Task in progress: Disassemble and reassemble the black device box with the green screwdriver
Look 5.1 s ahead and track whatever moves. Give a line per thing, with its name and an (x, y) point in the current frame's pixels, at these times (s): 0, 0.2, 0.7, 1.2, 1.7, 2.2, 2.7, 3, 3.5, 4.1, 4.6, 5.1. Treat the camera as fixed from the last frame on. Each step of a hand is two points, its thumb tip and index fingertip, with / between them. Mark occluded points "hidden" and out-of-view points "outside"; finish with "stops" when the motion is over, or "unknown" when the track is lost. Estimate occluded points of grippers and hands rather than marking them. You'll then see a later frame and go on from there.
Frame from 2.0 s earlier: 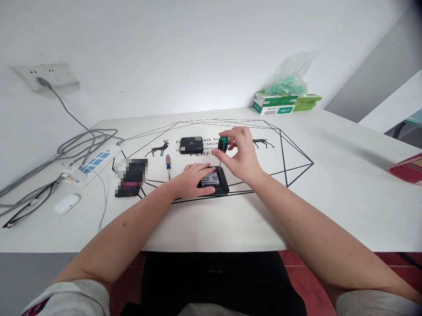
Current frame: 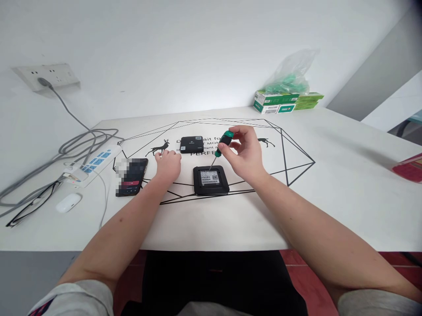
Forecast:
green and black screwdriver: (222, 146) (223, 146) (223, 145) (221, 147) (215, 152) (212, 153) (216, 153) stops
black device box with white label: (210, 180) (210, 180) (210, 180) (222, 183) stops
left hand: (177, 160)/(181, 164) (175, 160)/(179, 164) (196, 176)/(194, 162) (211, 206)/(210, 170) (215, 208)/(212, 167) stops
right hand: (219, 146)/(228, 132) (219, 146)/(227, 132) (220, 144)/(227, 132) (218, 146)/(225, 133) (212, 153)/(215, 139) (219, 151)/(206, 140) (208, 156)/(219, 142) (217, 151)/(209, 140) (208, 157)/(217, 142) (225, 146)/(212, 141) (216, 152)/(217, 136) (215, 151)/(211, 139)

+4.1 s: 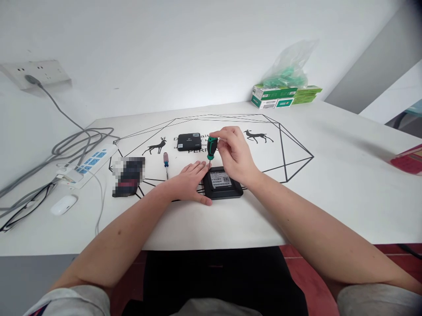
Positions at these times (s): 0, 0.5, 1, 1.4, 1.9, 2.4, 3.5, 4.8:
right hand: (222, 143)/(209, 138) (213, 149)/(214, 132) (212, 149)/(208, 136) (210, 150)/(214, 132) (212, 147)/(219, 129) (212, 149)/(213, 133) (212, 148)/(216, 128) (209, 151)/(207, 133)

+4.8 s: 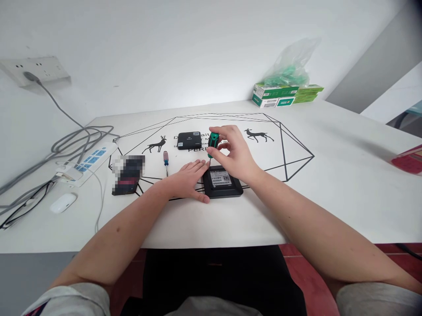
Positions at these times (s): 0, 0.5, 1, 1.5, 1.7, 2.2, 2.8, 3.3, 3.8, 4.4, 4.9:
right hand: (209, 149)/(207, 131) (213, 146)/(216, 126) (215, 146)/(207, 132) (214, 147)/(216, 126) (214, 146)/(217, 126) (216, 145)/(210, 131) (211, 147)/(207, 132) (209, 147)/(215, 126) (211, 148)/(211, 130) (216, 144)/(211, 128) (213, 147)/(215, 125)

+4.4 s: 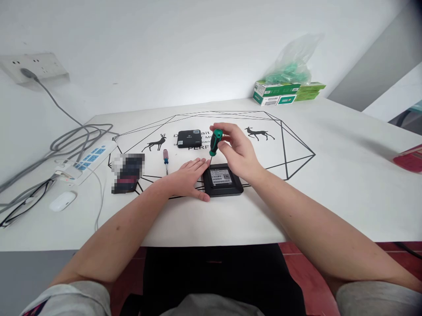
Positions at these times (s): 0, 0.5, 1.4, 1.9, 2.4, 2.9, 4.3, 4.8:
green and black screwdriver: (215, 144) (216, 142) (221, 138) (225, 142) (213, 152) (211, 152) (208, 159) (210, 160)
black device box with white label: (222, 179) (222, 179) (221, 179) (221, 179) (216, 173) stops
left hand: (213, 202)/(210, 161) (213, 202)/(210, 161) (192, 158)/(194, 163) (213, 191)/(213, 162) (210, 190)/(215, 161) (210, 191)/(214, 161) (212, 193)/(218, 166) (211, 193)/(217, 168)
right hand: (216, 142)/(212, 126) (214, 145)/(215, 123) (218, 137)/(227, 119) (218, 138)/(223, 123) (208, 151)/(210, 135) (206, 154)/(208, 137) (217, 151)/(201, 147) (201, 164)/(211, 147)

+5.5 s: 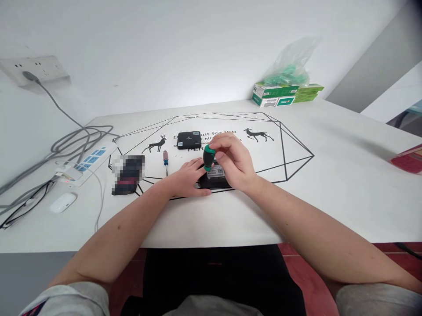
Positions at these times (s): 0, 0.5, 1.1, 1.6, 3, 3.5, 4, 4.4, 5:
right hand: (216, 153)/(210, 151) (214, 154)/(205, 148) (210, 156)/(208, 142) (211, 155)/(211, 142) (211, 157)/(201, 144) (208, 158)/(206, 138) (210, 158)/(205, 140) (206, 160)/(200, 141) (205, 160)/(201, 139)

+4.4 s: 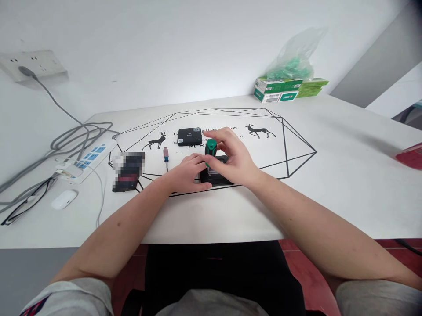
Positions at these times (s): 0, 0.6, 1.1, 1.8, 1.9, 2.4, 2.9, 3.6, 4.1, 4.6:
green and black screwdriver: (210, 154) (208, 154) (212, 151) (210, 154) (210, 154) (212, 151) (227, 136) (239, 144) (248, 152) (248, 152)
small red and blue screwdriver: (166, 158) (166, 158) (166, 158) (166, 158) (166, 158) (166, 158) (168, 156) (169, 155) (179, 148) (178, 146)
left hand: (211, 187)/(217, 168) (211, 187)/(218, 169) (211, 186)/(218, 167) (211, 186)/(217, 167) (210, 186)/(217, 167) (210, 187)/(216, 169) (189, 154)/(191, 157) (169, 140)/(167, 142) (173, 133)/(169, 136) (173, 132)/(163, 136)
right hand: (206, 157)/(200, 137) (205, 157)/(202, 135) (208, 153)/(210, 130) (208, 156)/(203, 133) (210, 154)/(206, 131) (210, 152)/(212, 130) (224, 132)/(233, 113) (236, 148)/(236, 141) (212, 190)/(198, 160) (207, 188)/(196, 159)

